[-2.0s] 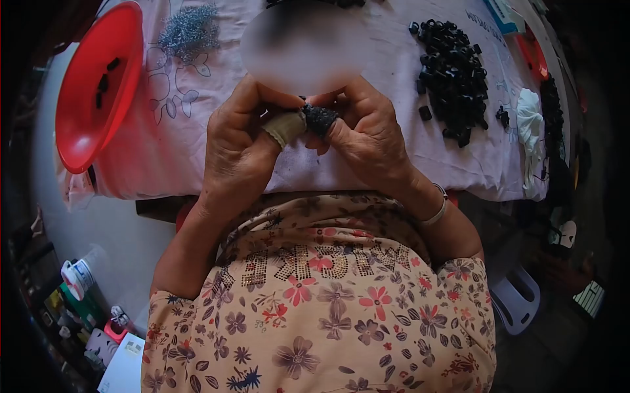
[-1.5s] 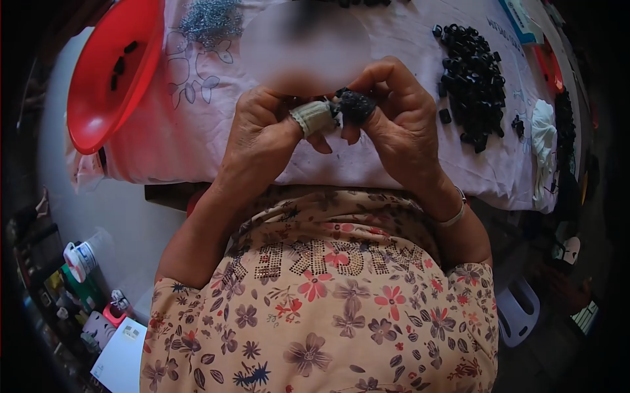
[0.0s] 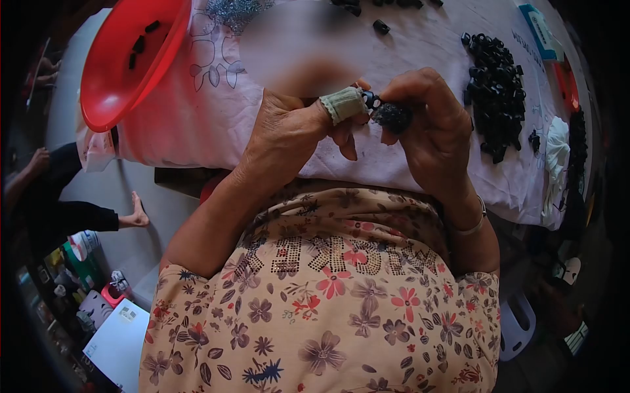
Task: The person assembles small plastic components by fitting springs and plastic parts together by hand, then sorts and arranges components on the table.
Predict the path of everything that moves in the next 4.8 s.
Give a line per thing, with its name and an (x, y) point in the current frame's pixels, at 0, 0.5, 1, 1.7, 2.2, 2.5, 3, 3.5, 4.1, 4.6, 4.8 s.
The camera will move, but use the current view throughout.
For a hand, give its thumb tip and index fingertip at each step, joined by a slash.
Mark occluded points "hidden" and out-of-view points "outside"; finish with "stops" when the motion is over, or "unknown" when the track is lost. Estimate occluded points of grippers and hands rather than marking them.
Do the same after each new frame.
black plastic housing: (368, 99) (369, 98) (369, 100) (370, 106) (371, 108) (372, 115) (366, 109) (361, 103) hidden hidden hidden
small black plastic insert: (377, 103) (381, 99) (381, 101) (378, 112) (377, 113) (377, 121) (377, 128) (379, 106) (399, 76) stops
left hand: (353, 94)/(363, 90) (355, 95)/(368, 87) (355, 101)/(369, 92) (349, 112)/(370, 98) (349, 114)/(366, 101) (350, 118)/(372, 110) (336, 127)/(372, 121) (333, 109)/(359, 98) (321, 80)/(342, 67) (313, 69)/(340, 64) (314, 65)/(340, 64)
right hand: (398, 108)/(385, 95) (400, 106)/(391, 91) (403, 109)/(390, 95) (404, 122)/(393, 105) (402, 119)/(392, 106) (407, 124)/(394, 116) (405, 130)/(391, 120) (408, 115)/(397, 105) (405, 80)/(407, 73) (403, 77)/(402, 74) (404, 75)/(403, 71)

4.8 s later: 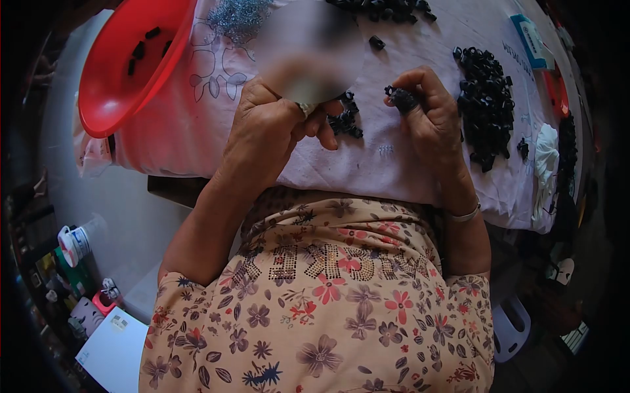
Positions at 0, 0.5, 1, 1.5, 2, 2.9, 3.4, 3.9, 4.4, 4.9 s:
black plastic housing: hidden hidden hidden (328, 99) (337, 111) (317, 79) (305, 72) (309, 80) hidden hidden
small black plastic insert: (390, 91) (387, 91) (385, 93) (377, 106) (377, 106) hidden hidden hidden hidden hidden
left hand: (316, 82)/(340, 81) (311, 75)/(341, 79) (328, 92)/(343, 86) (309, 92)/(340, 81) (330, 103)/(351, 101) (292, 82)/(316, 66) (284, 70)/(305, 60) (295, 77)/(315, 68) (311, 96)/(323, 93) (295, 119)/(320, 104)
right hand: (398, 90)/(397, 86) (395, 96)/(393, 89) (388, 98)/(393, 91) (391, 108)/(389, 97) (393, 108)/(389, 98) (414, 103)/(403, 84) (389, 114)/(377, 98) (351, 100)/(341, 85) (344, 117)/(338, 97) (310, 34)/(300, 22)

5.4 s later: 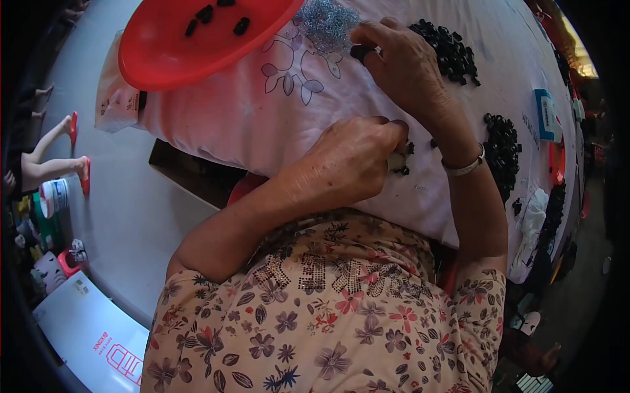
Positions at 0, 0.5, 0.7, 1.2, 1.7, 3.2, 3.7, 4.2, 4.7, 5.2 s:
left hand: (372, 154)/(391, 146) (364, 152)/(384, 144) (363, 152)/(384, 147) (356, 73)/(361, 62) (349, 62)/(352, 68) (347, 60)/(351, 66) (347, 64)/(352, 72) (355, 68)/(358, 67) (353, 85)/(363, 69) (362, 83)/(362, 74)
right hand: (371, 50)/(363, 41) (370, 48)/(366, 37) (369, 49)/(363, 38) (384, 74)/(368, 72) (373, 65)/(358, 63) (380, 67)/(364, 58) (383, 77)/(372, 62) (380, 68)/(368, 68) (376, 67)/(370, 75) (377, 63)/(368, 70)

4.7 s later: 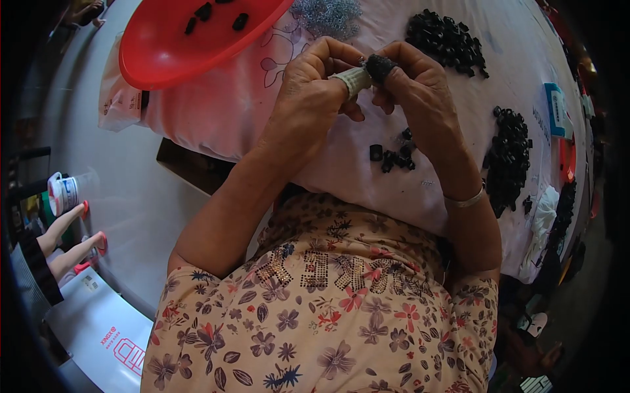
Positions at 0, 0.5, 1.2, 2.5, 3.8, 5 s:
small tangled metal springs: (362, 62) (365, 67) hidden hidden (372, 94) (372, 94)
left hand: (354, 79)/(364, 62) (364, 77)/(363, 68) (356, 76)/(352, 67) (356, 70)/(358, 55) (379, 147)/(394, 142) (383, 152)/(403, 139)
right hand: (377, 59)/(372, 68) (378, 56)/(370, 63) (374, 64)/(363, 54) (372, 79)/(362, 74) (382, 40)/(372, 29) (342, 19)/(315, 4)

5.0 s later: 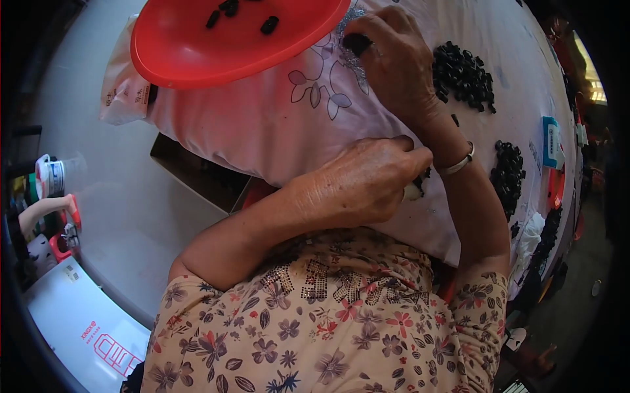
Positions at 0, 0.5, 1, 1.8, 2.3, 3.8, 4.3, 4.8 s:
black plastic housing: (455, 120) (455, 120) (455, 120) hidden hidden (448, 182) (442, 188) (439, 191)
small metal spring: hidden (426, 140) (429, 193) (419, 140) (424, 149) (433, 172) (431, 183) hidden
left hand: (392, 177)/(412, 167) (408, 140)/(423, 128) (414, 185)/(422, 181) (401, 132)/(412, 126) (416, 140)/(416, 131) (430, 166)/(426, 156) (424, 174)/(425, 172) (421, 181)/(425, 179)
right hand: (369, 42)/(347, 22) (435, 135)/(424, 129) (444, 191)/(429, 190) (463, 134)/(461, 124) (466, 172)/(466, 163) (460, 188)/(449, 171) (455, 192)/(442, 181) (450, 192)/(440, 184)

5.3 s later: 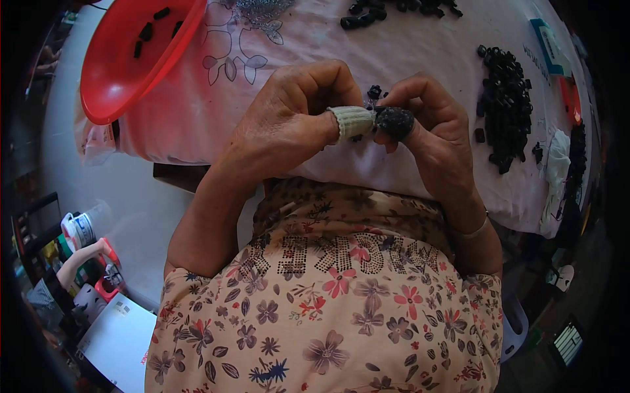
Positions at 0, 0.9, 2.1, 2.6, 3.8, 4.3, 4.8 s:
black plastic housing: (378, 115) (360, 106) (329, 69) (364, 103) (377, 109) stops
left hand: (359, 123)/(357, 112) (359, 120)/(362, 97) (319, 76)/(338, 64) (357, 105)/(368, 99) (359, 115)/(372, 101) (359, 112)/(370, 101) (349, 112)/(368, 109)
right hand: (389, 115)/(386, 103) (384, 112)/(370, 104) (433, 100)/(415, 80) (413, 107)/(406, 97) (407, 107)/(403, 98) (400, 113)/(398, 100) (398, 114)/(398, 105)

